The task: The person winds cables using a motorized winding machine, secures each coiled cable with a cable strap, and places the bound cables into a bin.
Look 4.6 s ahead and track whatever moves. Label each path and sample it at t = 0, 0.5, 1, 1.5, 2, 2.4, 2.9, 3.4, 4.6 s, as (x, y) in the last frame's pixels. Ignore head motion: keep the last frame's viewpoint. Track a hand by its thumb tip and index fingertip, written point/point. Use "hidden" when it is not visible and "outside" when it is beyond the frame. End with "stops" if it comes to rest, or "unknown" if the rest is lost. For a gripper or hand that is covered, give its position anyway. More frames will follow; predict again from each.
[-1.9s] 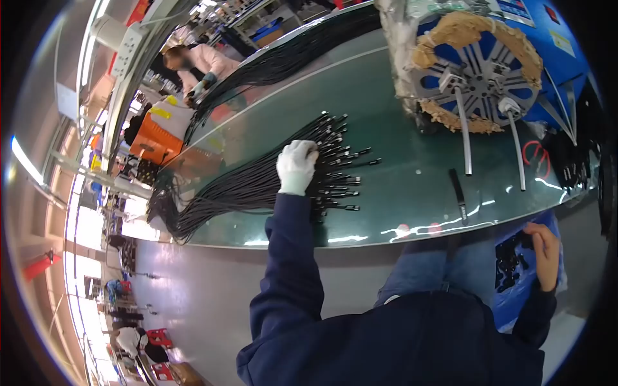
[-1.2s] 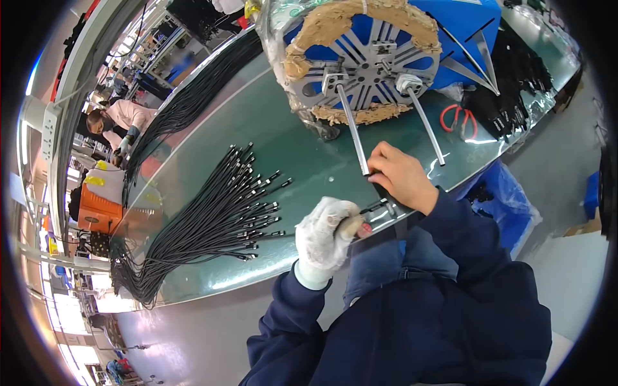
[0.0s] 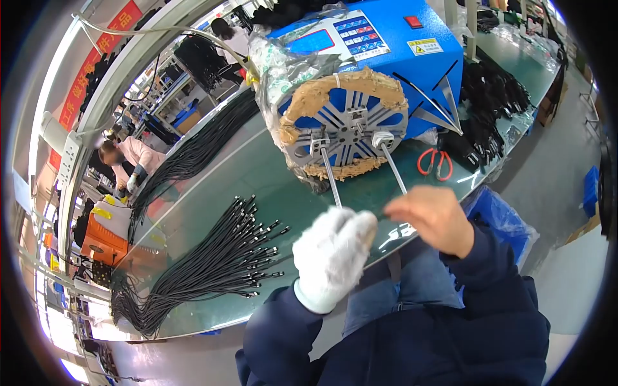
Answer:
black cable: (288, 257) (273, 201) (298, 208) (376, 176) (343, 177) (367, 216) (384, 262) (393, 257) (420, 315)
black cable strap: hidden hidden hidden hidden hidden hidden hidden (415, 262) (399, 308)
left hand: (368, 230)/(372, 219) (328, 147)/(315, 144) (265, 233)/(271, 227) (373, 157)/(368, 137) (377, 192)/(378, 193) (392, 225)/(378, 199) (404, 281)/(412, 273) (414, 275)/(413, 283) (406, 320)/(416, 310)
right hand: (393, 220)/(391, 210) (369, 131)/(375, 123) (446, 161)/(444, 149) (375, 167)/(375, 151) (360, 184)/(346, 159) (380, 214)/(372, 207) (402, 273)/(404, 248) (415, 255)/(415, 253) (387, 308)/(387, 311)

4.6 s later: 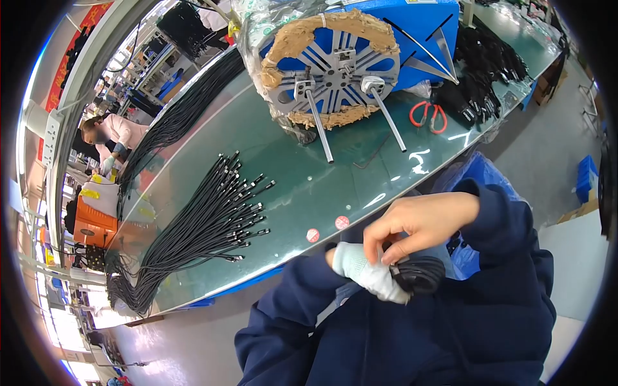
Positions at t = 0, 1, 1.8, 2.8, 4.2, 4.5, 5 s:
black cable: (419, 274) (414, 215) hidden hidden hidden hidden hidden
black cable strap: hidden hidden hidden hidden (366, 252) (406, 215) (407, 203)
bunch of black cable straps: hidden hidden hidden (403, 145) (350, 184) (350, 184) (357, 182)
left hand: (403, 280)/(413, 269) (411, 231)/(408, 202) (455, 166)/(457, 159) (401, 171)/(404, 162) (358, 274)/(371, 257) (349, 239)/(355, 226) (353, 202)/(364, 185)
right hand: (383, 263)/(383, 267) (408, 235)/(430, 226) (492, 166)/(492, 161) (413, 170)/(417, 150) (365, 240)/(356, 242) (406, 202)/(400, 199) (409, 188)/(400, 180)

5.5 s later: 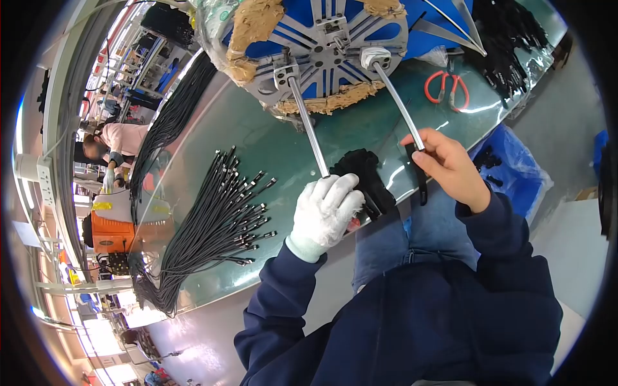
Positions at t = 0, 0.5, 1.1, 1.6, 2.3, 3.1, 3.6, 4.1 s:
black cable strap: (418, 174) (397, 147) (387, 153) stops
bunch of black cable straps: (355, 188) (347, 196) (342, 190) (340, 194) (315, 197) (288, 200) (288, 201) (300, 199)
bunch of black cable straps: hidden (367, 178) (361, 170) (360, 178) (359, 192) (361, 186) (364, 188) (367, 188)
left hand: (352, 208)/(358, 197) (342, 220)/(349, 205) (346, 223)/(350, 201) (342, 220)/(348, 199) (330, 208)/(336, 187) (342, 216)/(343, 193) (345, 212)/(347, 195) (364, 208)/(371, 193)
right hand: (414, 156)/(404, 146) (402, 135)/(398, 117) (360, 183)/(364, 149) (374, 192)/(378, 175) (367, 202)/(375, 182) (370, 178)/(376, 165) (379, 179)/(384, 169) (415, 147)/(419, 138)

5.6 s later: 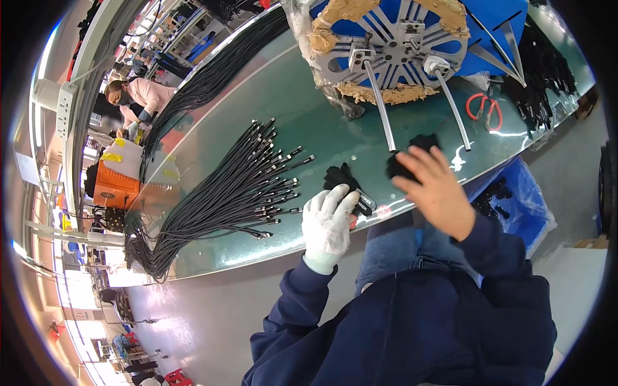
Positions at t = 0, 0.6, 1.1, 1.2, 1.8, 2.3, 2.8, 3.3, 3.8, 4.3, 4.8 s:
black cable: hidden hidden hidden hidden hidden hidden hidden (378, 215) (319, 208) stops
black cable strap: hidden hidden hidden hidden hidden hidden hidden hidden hidden (408, 169) (456, 212)
bundle of black cables: (222, 193) (222, 193) (222, 193) (203, 206) (204, 207) (203, 222) (210, 217) (224, 207) stops
bunch of black cable straps: (348, 188) (398, 180) (400, 182) stops
bunch of black cable straps: (410, 162) (503, 102) hidden hidden hidden hidden hidden hidden hidden hidden hidden
left hand: (348, 213)/(357, 196) (396, 209)/(411, 189) (237, 178)/(225, 166) (251, 171)/(241, 160) (238, 183)/(231, 167) (235, 196)/(233, 196) (248, 194)/(245, 186) (358, 218)/(365, 205) (390, 207)/(392, 197) (390, 207)/(395, 200) (393, 209)/(396, 201)
right hand: (412, 200)/(400, 181) (510, 121)/(504, 106) (486, 174)/(478, 166) (476, 178)/(470, 169) (458, 164)/(450, 159) (455, 159)/(448, 154) (453, 160)/(447, 156) (404, 167)/(399, 149) (421, 193)/(417, 186) (417, 180)/(412, 171) (477, 204)/(480, 204)

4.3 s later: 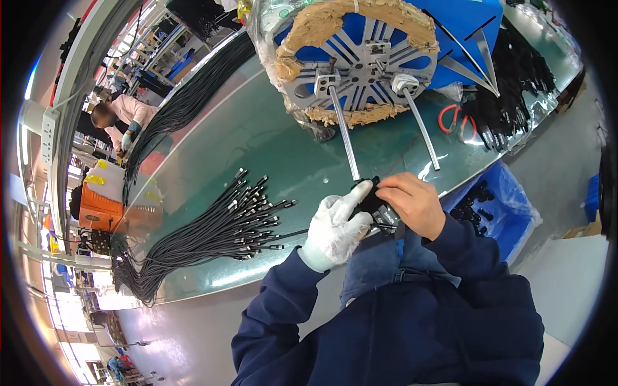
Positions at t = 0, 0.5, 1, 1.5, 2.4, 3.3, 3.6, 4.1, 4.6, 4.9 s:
black cable: (295, 234) (295, 235) (387, 238) (386, 231) (400, 200) (318, 105) (303, 152) (410, 123) (366, 119) (359, 119)
black cable strap: (379, 191) (428, 231) (389, 252) (401, 245) (390, 225) (348, 99) hidden hidden hidden hidden
left hand: (362, 228)/(366, 222) (366, 231)/(368, 223) (382, 242)/(381, 233) (369, 239)/(371, 233) (373, 221)/(387, 196) (310, 118)/(302, 103) (269, 180)/(278, 172) (413, 103)/(417, 84) (378, 175)/(377, 178) (407, 141)/(407, 141)
right hand: (389, 201)/(382, 192) (450, 221)/(452, 222) (405, 243)/(401, 226) (413, 230)/(411, 215) (408, 204)/(401, 192) (420, 83)/(424, 65) (456, 108)/(459, 91) (429, 103)/(427, 78) (394, 145)/(392, 136) (379, 124)/(351, 66)

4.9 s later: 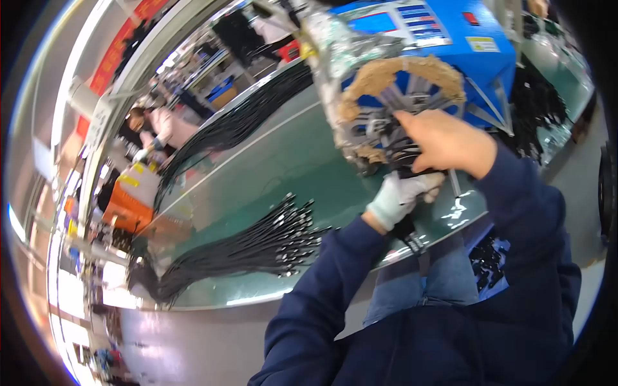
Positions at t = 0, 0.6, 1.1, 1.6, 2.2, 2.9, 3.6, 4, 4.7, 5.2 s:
black cable: (404, 156) (449, 238) (429, 290) (426, 264) (410, 244) (459, 320) (447, 254) (458, 241) hidden hidden
black cable strap: hidden (410, 223) hidden hidden (457, 275) (442, 312) (436, 263) (447, 253) hidden hidden
left hand: (439, 175)/(439, 175) (443, 239)/(438, 183) (453, 313)/(452, 304) (416, 284)/(443, 294) (433, 268)/(429, 274) (427, 342)/(442, 335) (443, 279)/(443, 275) (441, 264)/(442, 240) (466, 273)/(470, 259) (404, 241)/(409, 228)
right hand: (418, 161)/(399, 113) (478, 237)/(470, 221) (472, 305)/(453, 245) (451, 249)/(442, 240) (464, 276)/(446, 272) (450, 309)/(435, 316) (447, 271)/(456, 264) (433, 269)/(454, 261) (530, 236)/(513, 261) (405, 216)/(409, 205)

